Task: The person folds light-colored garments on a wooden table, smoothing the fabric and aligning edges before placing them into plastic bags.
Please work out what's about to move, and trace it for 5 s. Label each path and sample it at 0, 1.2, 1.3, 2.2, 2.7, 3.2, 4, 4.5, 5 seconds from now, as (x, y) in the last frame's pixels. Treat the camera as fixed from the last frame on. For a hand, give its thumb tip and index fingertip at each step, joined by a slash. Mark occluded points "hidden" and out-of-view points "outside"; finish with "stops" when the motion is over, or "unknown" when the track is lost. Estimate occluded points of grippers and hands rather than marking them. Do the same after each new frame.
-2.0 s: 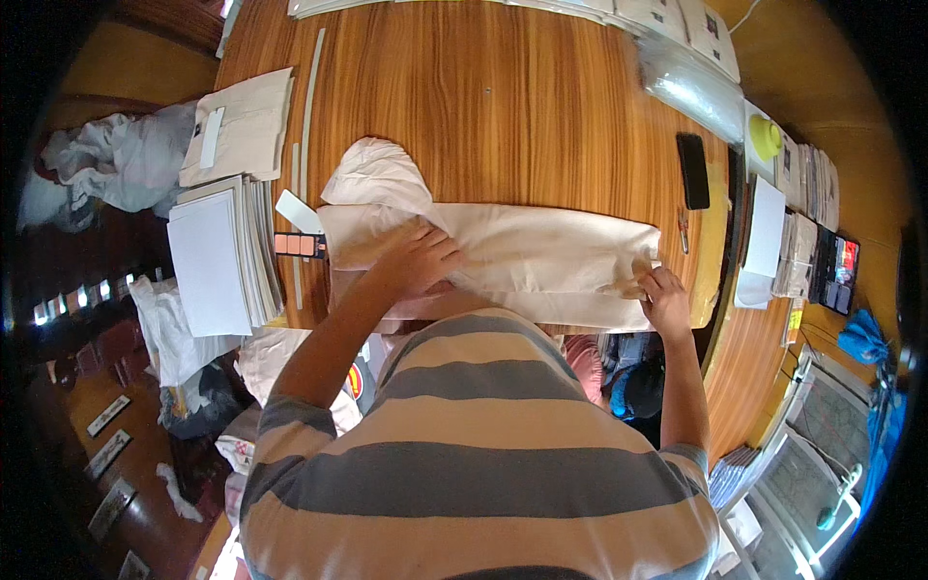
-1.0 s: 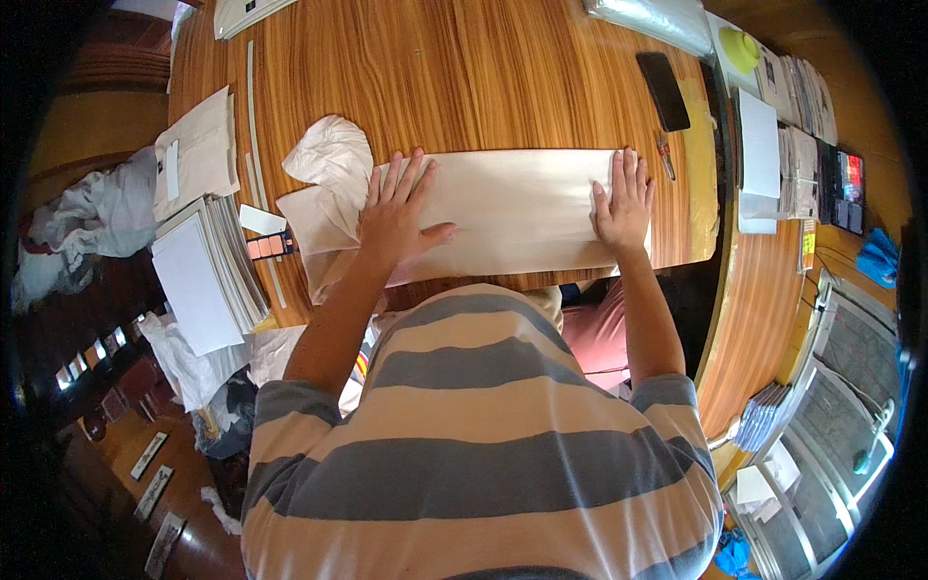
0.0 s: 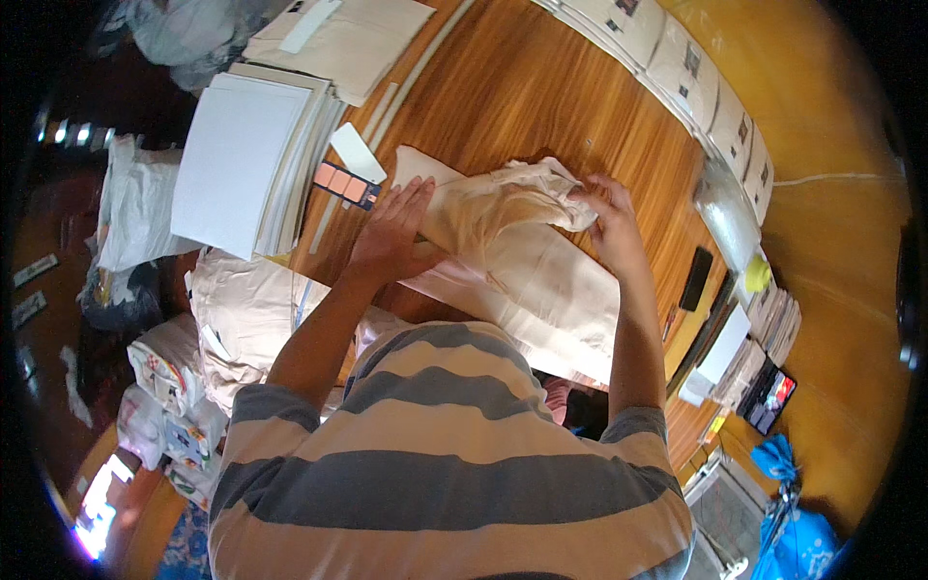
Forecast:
cream long-sleeved shirt with tags: (515, 261) (510, 283) (514, 279) (526, 262) (561, 217) (534, 206) (532, 194) (506, 248) (519, 214)
left hand: (443, 251)/(430, 181) (432, 228)/(425, 205) (446, 210)/(439, 188) (478, 252)/(500, 194) (538, 142)/(584, 100) (522, 364)/(544, 349) (531, 263)/(548, 222) (440, 354)/(509, 331) (494, 195)/(498, 208)
right hand: (596, 219)/(579, 192) (604, 288)/(596, 290) (601, 280)/(596, 284) (609, 315)/(635, 302) (590, 325)/(606, 319) (552, 371)/(566, 322) (577, 214)/(587, 214) (556, 317)/(568, 300) (558, 234)/(558, 224)

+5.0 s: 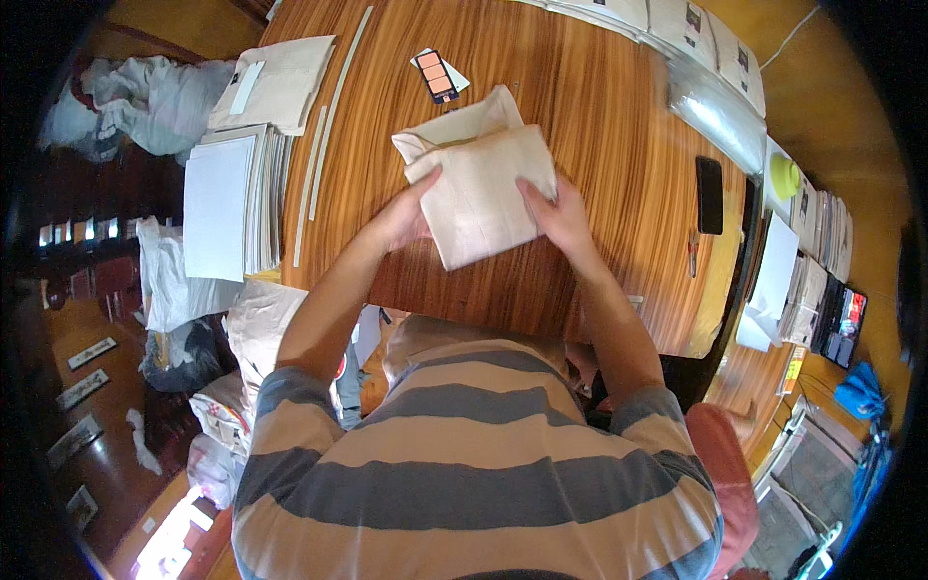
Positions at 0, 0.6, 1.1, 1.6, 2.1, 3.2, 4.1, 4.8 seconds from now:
cream long-sleeved shirt with tags: (478, 181) (477, 170) (585, 207) (583, 210) (586, 216) (519, 217) (513, 240) (510, 242)
left hand: (440, 169)/(462, 183) (480, 191)/(486, 154) (552, 174)/(528, 163) (541, 203)/(518, 184) (547, 211)/(525, 204) (452, 270)/(449, 270) (451, 267)/(445, 267) (427, 290)/(431, 281)
right hand: (522, 187)/(527, 180) (525, 158)/(537, 165) (611, 272)/(622, 273) (610, 247)/(610, 254) (600, 251)/(600, 247) (556, 294)/(556, 299) (552, 298)/(555, 301) (552, 324)/(556, 314)

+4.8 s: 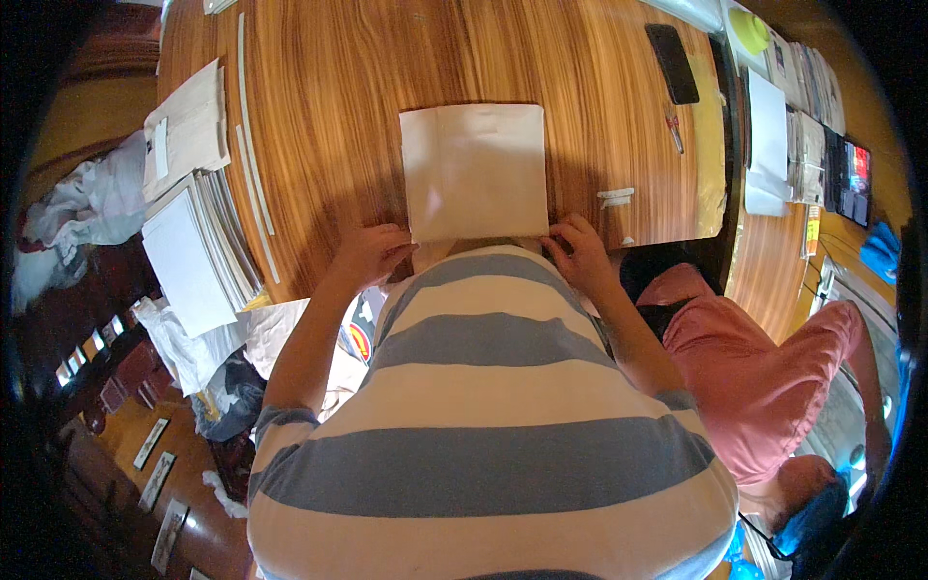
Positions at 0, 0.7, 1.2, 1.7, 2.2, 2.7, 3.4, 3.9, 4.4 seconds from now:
cream long-sleeved shirt with tags: (474, 174) (475, 181) (478, 183) (475, 186) (479, 186) (477, 190) (491, 185) (474, 203) (455, 181)
left hand: (408, 252)/(409, 242) (400, 258)/(405, 246) (406, 270)/(407, 260) (408, 264)/(400, 264) (493, 253)/(492, 195) (455, 187)/(444, 135) (442, 274)/(460, 247) (383, 212)/(389, 201) (387, 164)/(342, 142)
right hand: (547, 242)/(548, 231) (550, 253)/(545, 238) (553, 267)/(549, 249) (550, 272)/(550, 259) (551, 244)/(555, 225) (489, 169)/(501, 121) (552, 259)/(521, 234) (533, 146)/(525, 140) (559, 218)/(560, 214)

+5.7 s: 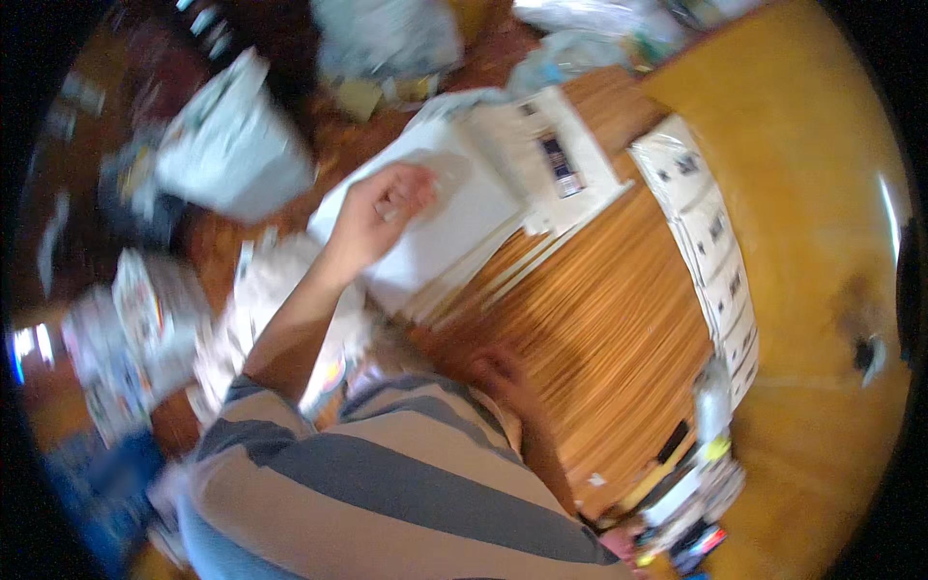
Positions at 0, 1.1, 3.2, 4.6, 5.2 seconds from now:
cream long-sleeved shirt with tags: hidden (270, 335) outside (571, 367) (574, 364)
left hand: (422, 198)/(429, 184) (297, 516)/(258, 508) unknown
right hand: (478, 363)/(475, 357) (251, 410)/(247, 405) (827, 523)/(842, 513) (566, 483)/(586, 478) (672, 367)/(684, 366)

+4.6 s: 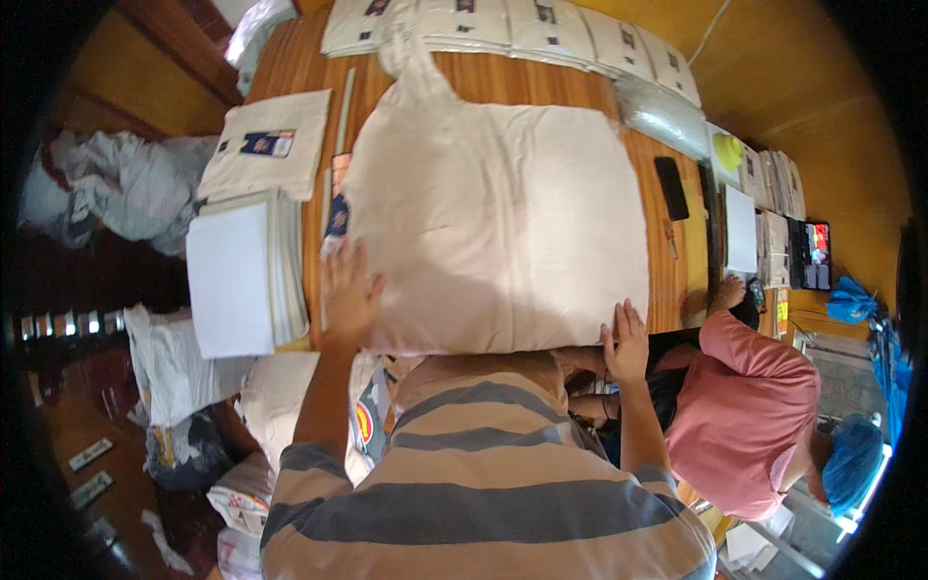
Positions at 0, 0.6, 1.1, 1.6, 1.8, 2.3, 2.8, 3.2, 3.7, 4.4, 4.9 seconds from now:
cream long-sleeved shirt with tags: (496, 232) (497, 226) (511, 221) (478, 219) stops
bundle of clear plastic bags: (663, 117) (663, 117) (663, 117) (648, 113) (656, 113) (498, 268) (347, 501) (441, 501) (481, 508) (505, 514) (495, 537)
left hand: (381, 284)/(359, 246) (382, 201)/(368, 162) (446, 134)/(442, 101) (498, 274)/(483, 232) (491, 285)/(472, 249) (407, 344)/(416, 298) (347, 477)/(335, 447) (432, 490)/(432, 462) (490, 503)/(478, 499) (525, 499)/(511, 486) (450, 487)/(453, 484)
right hand: (607, 328)/(622, 305) (586, 135)/(600, 123) (594, 141)/(606, 125) (673, 110)/(654, 109) (664, 112)/(653, 112) (544, 231)/(531, 211) (332, 438)/(346, 410) (402, 470)/(425, 458) (401, 435)/(405, 417) (427, 457)/(430, 439) (457, 421)/(449, 409)

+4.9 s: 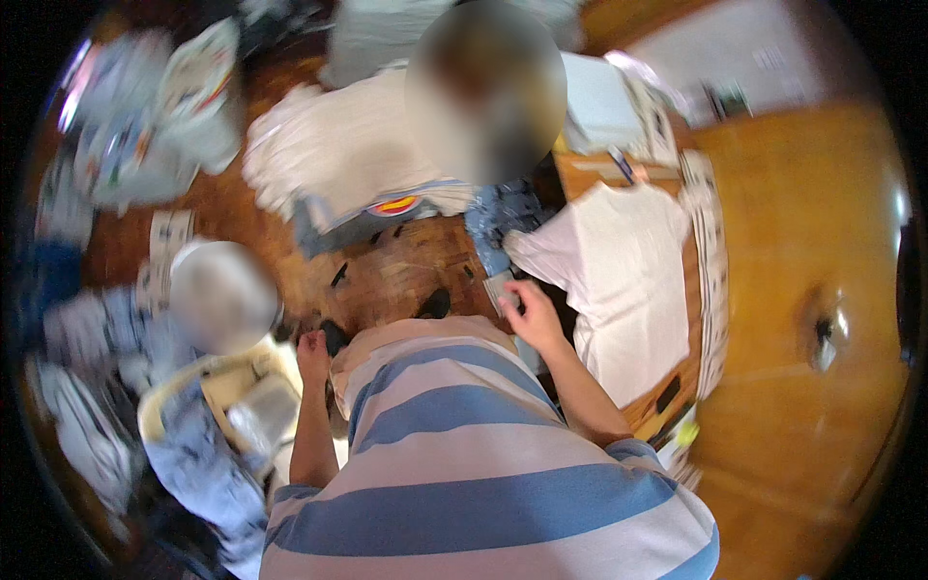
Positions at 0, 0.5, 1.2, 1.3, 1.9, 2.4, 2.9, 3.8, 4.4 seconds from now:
cream long-sleeved shirt with tags: (626, 283) (655, 294) (660, 290) (658, 286) (674, 268) stops
white cardboard sheet: (597, 99) (597, 99) (597, 99) (597, 99) (597, 99) (608, 77) (641, 348) (608, 268) (599, 263)
left hand: (326, 330)/(323, 334) (607, 227)/(617, 207) (610, 227)/(629, 208) (611, 225)/(630, 206) (578, 273)/(586, 264) (582, 160)/(579, 141) (652, 280)/(658, 268) (577, 223)/(596, 211) (573, 232)/(595, 221)
right hand: (512, 305)/(518, 293) (630, 378)/(642, 386) (645, 384)/(654, 388) (650, 375)/(660, 378) (638, 180)/(651, 174) (621, 130)/(620, 113) (645, 384)/(644, 382) (624, 302)/(620, 301) (617, 296)/(614, 299)

